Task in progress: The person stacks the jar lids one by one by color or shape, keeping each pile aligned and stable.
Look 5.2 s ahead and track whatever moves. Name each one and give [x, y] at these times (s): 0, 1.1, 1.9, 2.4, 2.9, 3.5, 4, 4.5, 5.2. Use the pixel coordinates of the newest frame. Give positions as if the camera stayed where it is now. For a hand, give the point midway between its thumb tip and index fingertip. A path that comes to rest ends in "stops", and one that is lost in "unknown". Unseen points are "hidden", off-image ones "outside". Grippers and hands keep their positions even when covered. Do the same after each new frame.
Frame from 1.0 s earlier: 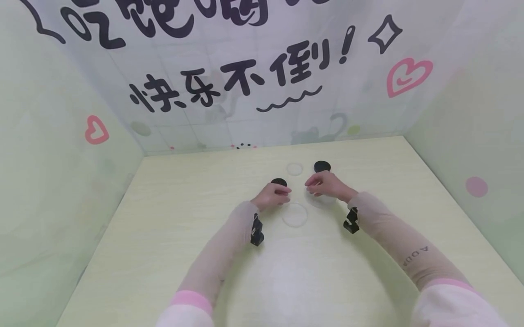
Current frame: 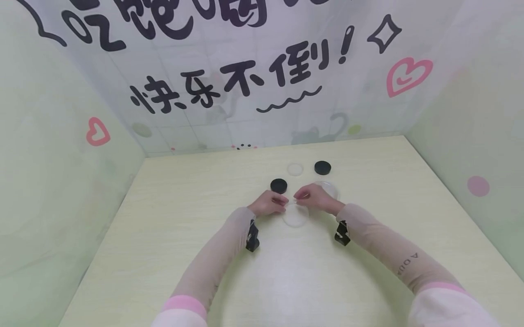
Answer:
large translucent lid: [296, 214] [276, 214] [268, 211] [269, 212] [269, 212] [276, 204] [294, 195] [313, 190] [323, 191]
left hand: [288, 207] [268, 205] [261, 203] [261, 204] [261, 204] [268, 196] [288, 188] [305, 182] [315, 185]
right hand: [297, 200] [285, 205] [277, 201] [277, 202] [277, 203] [284, 193] [304, 184] [321, 178] [329, 180]

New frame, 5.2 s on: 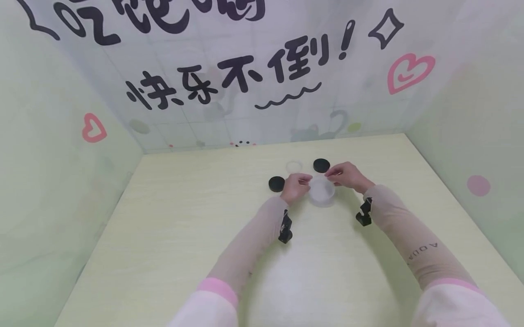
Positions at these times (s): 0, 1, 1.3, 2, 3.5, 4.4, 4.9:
left hand: [313, 182] [312, 184] [308, 180] [294, 167] [285, 164] [290, 167] [286, 168]
right hand: [328, 178] [330, 180] [331, 178] [319, 166] [300, 157] [300, 163] [299, 166]

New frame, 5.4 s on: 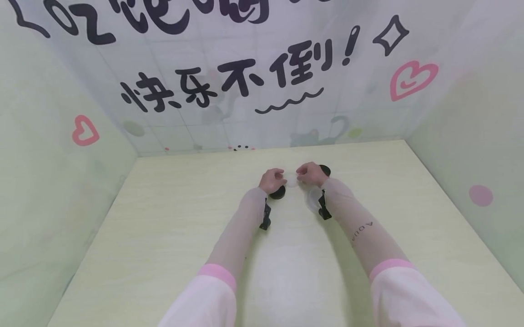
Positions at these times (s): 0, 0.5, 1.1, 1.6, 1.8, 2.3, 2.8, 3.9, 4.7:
small translucent lid: [291, 179] [290, 180] [290, 179] [291, 175] [295, 173] [309, 178] [321, 188] [323, 196] [323, 195]
left hand: [286, 176] [286, 177] [285, 175] [286, 170] [289, 168] [304, 173] [315, 184] [317, 191] [317, 188]
right hand: [299, 175] [298, 176] [298, 173] [299, 167] [303, 165] [317, 169] [328, 181] [331, 190] [332, 186]

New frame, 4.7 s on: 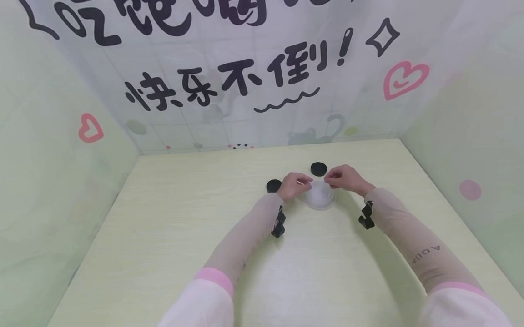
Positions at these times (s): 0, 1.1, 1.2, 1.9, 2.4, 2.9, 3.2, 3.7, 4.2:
black jar lid: [318, 169] [318, 169] [318, 169] [319, 168] [318, 167] [314, 171] [308, 172] [298, 175] [291, 177]
left hand: [314, 183] [310, 165] [311, 165] [314, 165] [316, 168] [311, 168] [305, 168] [293, 170] [287, 173]
right hand: [328, 182] [325, 161] [326, 161] [327, 164] [325, 167] [322, 167] [315, 168] [304, 172] [299, 175]

